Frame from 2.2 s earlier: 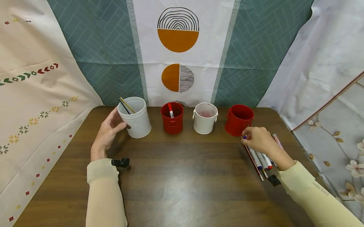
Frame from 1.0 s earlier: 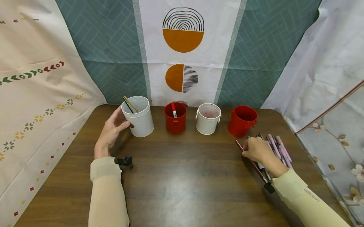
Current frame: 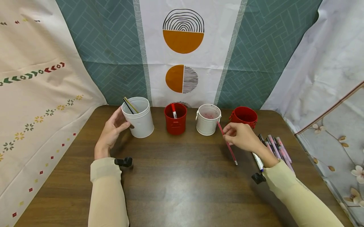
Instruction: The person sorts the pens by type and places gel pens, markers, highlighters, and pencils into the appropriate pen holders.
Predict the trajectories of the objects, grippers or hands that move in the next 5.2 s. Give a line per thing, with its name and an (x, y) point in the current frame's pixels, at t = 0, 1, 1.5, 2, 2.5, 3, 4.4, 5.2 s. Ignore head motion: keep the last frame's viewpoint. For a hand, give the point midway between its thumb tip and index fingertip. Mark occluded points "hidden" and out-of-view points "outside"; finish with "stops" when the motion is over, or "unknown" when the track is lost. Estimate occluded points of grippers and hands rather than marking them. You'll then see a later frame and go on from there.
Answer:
red pencil: (227, 144) (191, 120) (168, 104) (147, 85) (138, 87) (140, 102) (138, 107) (138, 107)
right hand: (223, 136) (188, 113) (165, 97) (144, 78) (135, 81) (137, 97) (212, 111) (247, 140)

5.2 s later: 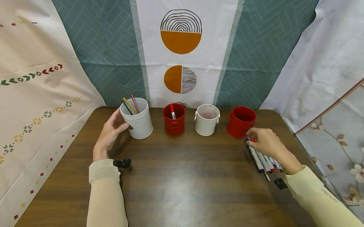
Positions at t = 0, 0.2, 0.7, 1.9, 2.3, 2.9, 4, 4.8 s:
blue-capped white marker: (255, 155) (255, 155) (255, 157) (229, 135) (217, 127) (200, 120) stops
left hand: (124, 115) (124, 116) (124, 116) (124, 116) (124, 116) (122, 114) (134, 102) (165, 108)
right hand: (246, 139) (249, 145) (250, 148) (227, 131) (215, 123) (198, 116) stops

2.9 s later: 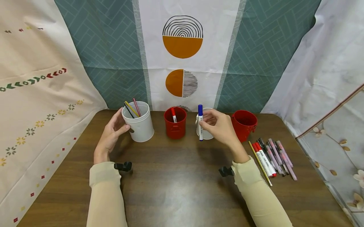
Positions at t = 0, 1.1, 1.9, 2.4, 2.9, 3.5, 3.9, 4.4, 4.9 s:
blue-capped white marker: (201, 123) (201, 121) (202, 121) (200, 122) (200, 122) (194, 110) (182, 101) (178, 109) (178, 114)
left hand: (124, 117) (136, 105) (166, 111) (168, 116) stops
right hand: (199, 119) (200, 117) (201, 117) (199, 118) (199, 118) (193, 106) (181, 97) (176, 105) (178, 107)

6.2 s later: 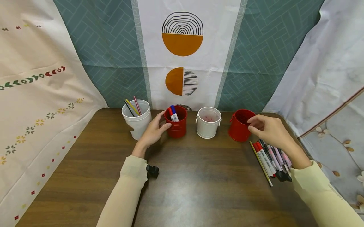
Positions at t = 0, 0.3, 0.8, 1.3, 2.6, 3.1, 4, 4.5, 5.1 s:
yellow pencil: (261, 163) (261, 163) (261, 163) (261, 164) (254, 163) (238, 147) (212, 120) (202, 116) (199, 118)
right hand: (247, 126) (251, 141) (255, 154) (252, 156) (247, 156) (235, 142) (208, 117) (199, 113) (197, 115)

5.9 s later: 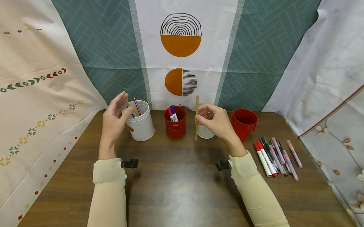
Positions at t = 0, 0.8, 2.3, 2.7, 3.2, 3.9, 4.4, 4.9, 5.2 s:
yellow pencil: (197, 118) (197, 118) (153, 87) (141, 86) (138, 101) (138, 109) stops
left hand: (126, 101) (125, 115) stops
right hand: (195, 115) (195, 115) (151, 83) (139, 83) (135, 99) (152, 98) (202, 106) (246, 134) (256, 147)

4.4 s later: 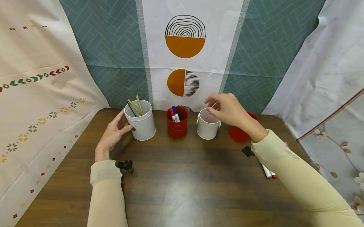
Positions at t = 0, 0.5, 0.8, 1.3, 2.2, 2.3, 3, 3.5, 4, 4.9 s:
red-capped white marker: (267, 172) (267, 172) (267, 172) (264, 160) (252, 153) (249, 150) (226, 129) (216, 121) (211, 119) (212, 119)
left hand: (128, 117) (128, 117) (128, 117) (128, 117) (128, 116) (128, 116) (127, 116) (128, 116) (126, 115) (138, 102)
right hand: (205, 106) (247, 135) (256, 148) (258, 155) (245, 149) (242, 146) (221, 127) (209, 118) (204, 117) (203, 117)

